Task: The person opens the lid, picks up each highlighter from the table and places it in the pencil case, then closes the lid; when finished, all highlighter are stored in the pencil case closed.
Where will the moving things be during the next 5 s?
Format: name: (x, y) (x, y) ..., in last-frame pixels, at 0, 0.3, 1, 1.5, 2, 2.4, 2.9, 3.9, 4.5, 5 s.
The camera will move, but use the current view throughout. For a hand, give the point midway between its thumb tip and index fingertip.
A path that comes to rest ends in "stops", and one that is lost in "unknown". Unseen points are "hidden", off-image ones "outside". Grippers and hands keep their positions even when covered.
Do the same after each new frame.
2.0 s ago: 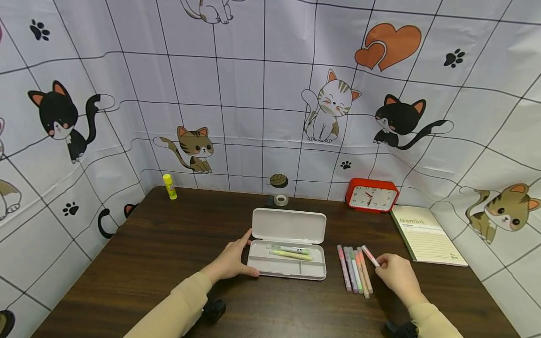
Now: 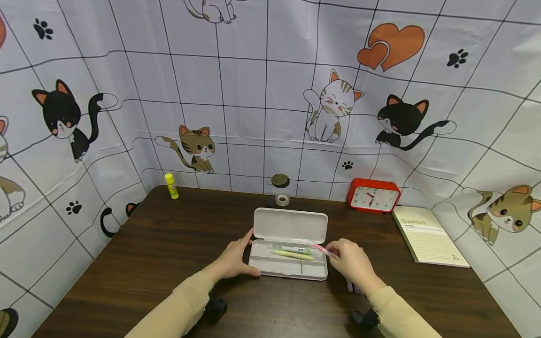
pink highlighter: (330, 254) (320, 253) (300, 253) (294, 258) stops
right hand: (325, 254) (316, 253) (295, 253) (293, 252) (302, 250) (316, 252) (331, 257) (360, 265) (362, 268) (366, 269)

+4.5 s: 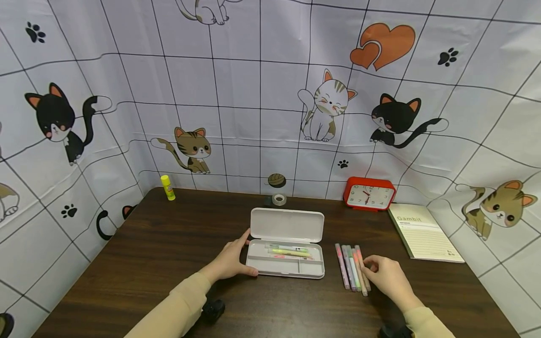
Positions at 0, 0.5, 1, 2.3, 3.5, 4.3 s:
orange highlighter: (363, 269) (366, 269) (371, 268) (357, 258) (316, 253) (295, 253)
right hand: (358, 265) (362, 266) (365, 267) (351, 258) (311, 254) (289, 253)

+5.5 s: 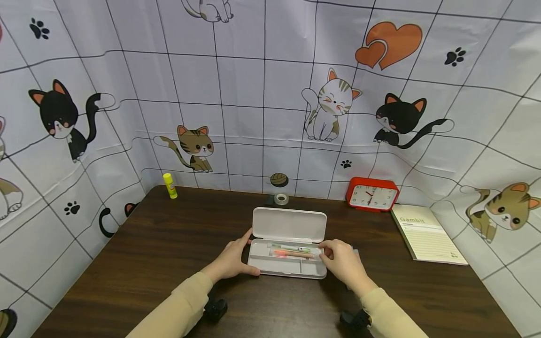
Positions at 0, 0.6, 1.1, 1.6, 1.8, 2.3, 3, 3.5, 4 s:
coral-orange highlighter: (362, 273) (362, 273) (362, 273) (364, 274) (365, 274) (369, 270) (371, 267) (360, 265) (342, 259)
right hand: (316, 252) (341, 255) (354, 259) (358, 263) (359, 263) (363, 266) (364, 264) (353, 261) (334, 255)

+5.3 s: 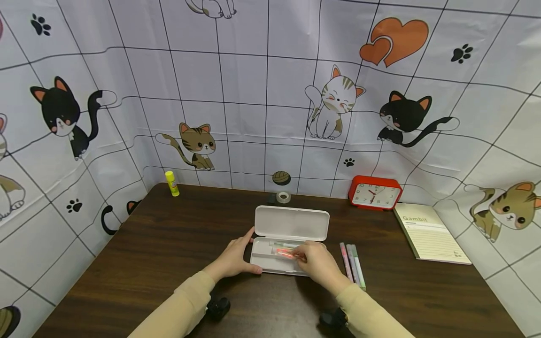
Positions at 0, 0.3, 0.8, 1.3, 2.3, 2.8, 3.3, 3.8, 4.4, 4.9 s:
coral-orange highlighter: (298, 257) (290, 257) (276, 260) (279, 264) stops
right hand: (292, 257) (282, 257) (271, 258) (272, 257) (297, 257) (316, 257) (339, 257) (353, 260) (354, 265) (358, 265)

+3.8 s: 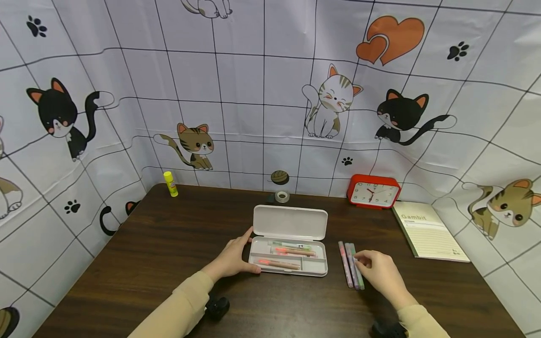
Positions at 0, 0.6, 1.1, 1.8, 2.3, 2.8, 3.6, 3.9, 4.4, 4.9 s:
green highlighter: (358, 268) (357, 267) (363, 266) (368, 264) (366, 261) (356, 257) (326, 252) (315, 254) (301, 256) (289, 258)
right hand: (351, 259) (352, 263) (357, 264) (365, 265) (364, 262) (353, 256) (323, 253) (312, 254) (298, 257) (284, 257)

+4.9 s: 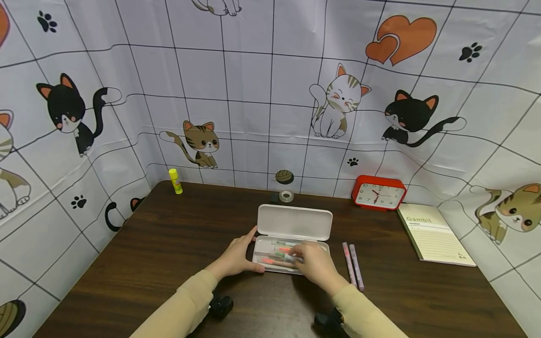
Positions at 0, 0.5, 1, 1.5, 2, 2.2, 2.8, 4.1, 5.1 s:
green highlighter: (293, 258) (281, 258) stops
right hand: (288, 257) (279, 257) (287, 255) (303, 255) (321, 256) (328, 258) (352, 261) (362, 267) (346, 260)

